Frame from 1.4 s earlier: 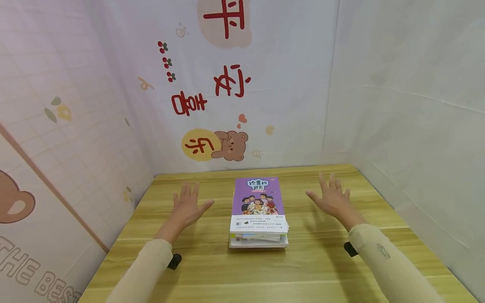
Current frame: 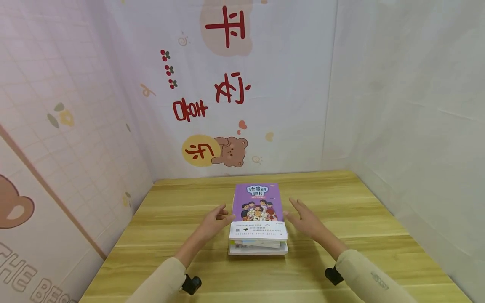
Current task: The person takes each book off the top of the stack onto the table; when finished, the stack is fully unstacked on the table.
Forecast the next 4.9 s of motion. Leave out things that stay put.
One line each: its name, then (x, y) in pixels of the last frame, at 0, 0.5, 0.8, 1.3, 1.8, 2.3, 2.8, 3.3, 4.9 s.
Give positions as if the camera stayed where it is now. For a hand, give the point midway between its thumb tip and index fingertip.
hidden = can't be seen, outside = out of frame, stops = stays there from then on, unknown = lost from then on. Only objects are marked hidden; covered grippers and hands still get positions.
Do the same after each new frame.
purple book with cartoon family: (258, 210) (258, 210) (258, 209) (254, 209) (247, 211) (247, 212) (245, 207) (225, 194) (178, 197)
left hand: (229, 212) (235, 218) (238, 222) (232, 221) (223, 223) (225, 225) (221, 221) (202, 210) (149, 207)
right hand: (289, 206) (285, 212) (281, 214) (286, 214) (280, 223) stops

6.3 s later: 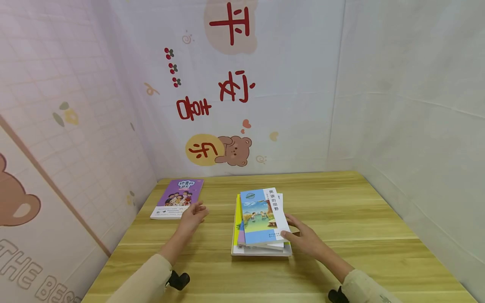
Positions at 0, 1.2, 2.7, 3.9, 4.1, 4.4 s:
blue book with landscape cover: (264, 215) (259, 213) (249, 212) (218, 182) (215, 183) (216, 188)
left hand: (204, 207) (240, 229) (228, 225) (199, 197) (198, 196) (200, 200)

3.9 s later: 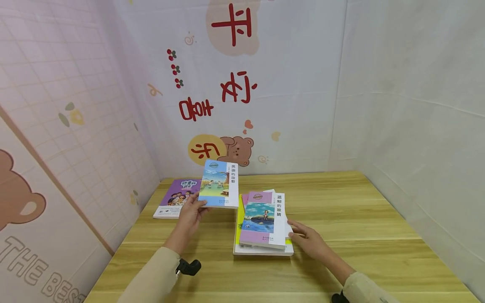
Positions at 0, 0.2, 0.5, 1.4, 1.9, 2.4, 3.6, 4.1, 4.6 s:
blue book with landscape cover: (219, 183) (217, 185) (217, 189) (219, 194) stops
left hand: (201, 198) (200, 196) (201, 200) (204, 195) (213, 195) (222, 201) (239, 227) (243, 230) (245, 231)

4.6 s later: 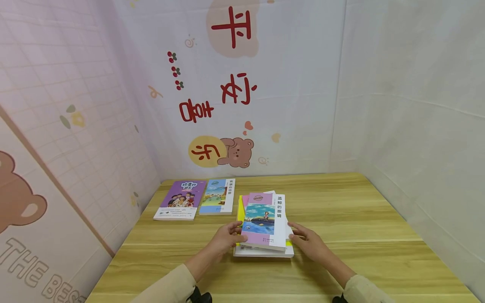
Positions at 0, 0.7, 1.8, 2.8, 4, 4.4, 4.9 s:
pink book with whale cover: (263, 221) (256, 222) (236, 219) (193, 228) (160, 247) stops
left hand: (245, 232) (237, 234) (215, 231) (169, 241) (137, 248) (156, 234) (187, 223)

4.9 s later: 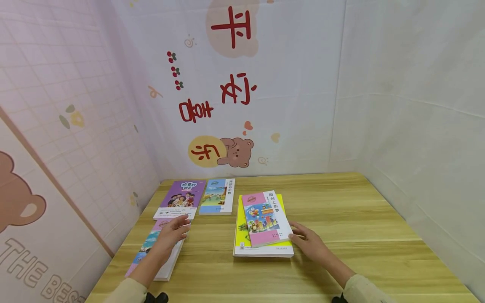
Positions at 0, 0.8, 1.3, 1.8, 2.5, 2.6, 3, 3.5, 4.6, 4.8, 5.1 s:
pink book with colorful city cover: (265, 218) (265, 218) (259, 220) (259, 220) (256, 219) (254, 219) (250, 219) (244, 221) (217, 217) (209, 221) (203, 230)
left hand: (187, 223) (234, 226) (238, 230) (240, 234) (237, 234) (236, 234) (231, 234) (224, 233) (194, 230) (186, 235) (181, 245)

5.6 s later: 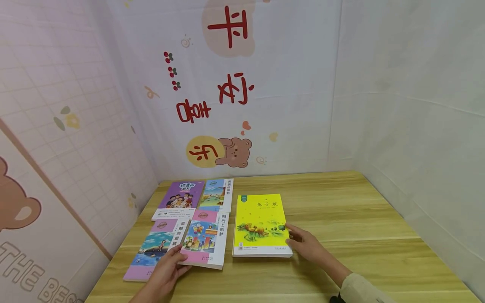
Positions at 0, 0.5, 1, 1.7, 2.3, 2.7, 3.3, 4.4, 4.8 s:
yellow book: (261, 224) (261, 224) (261, 224) (261, 223) (266, 222) (267, 221) (270, 217) (302, 186) (310, 191)
left hand: (181, 253) (186, 238) (210, 232) (232, 243) (241, 243) stops
right hand: (286, 235) (286, 235) (287, 234) (285, 238) (288, 237) (290, 234) (297, 228) (324, 200) (330, 200)

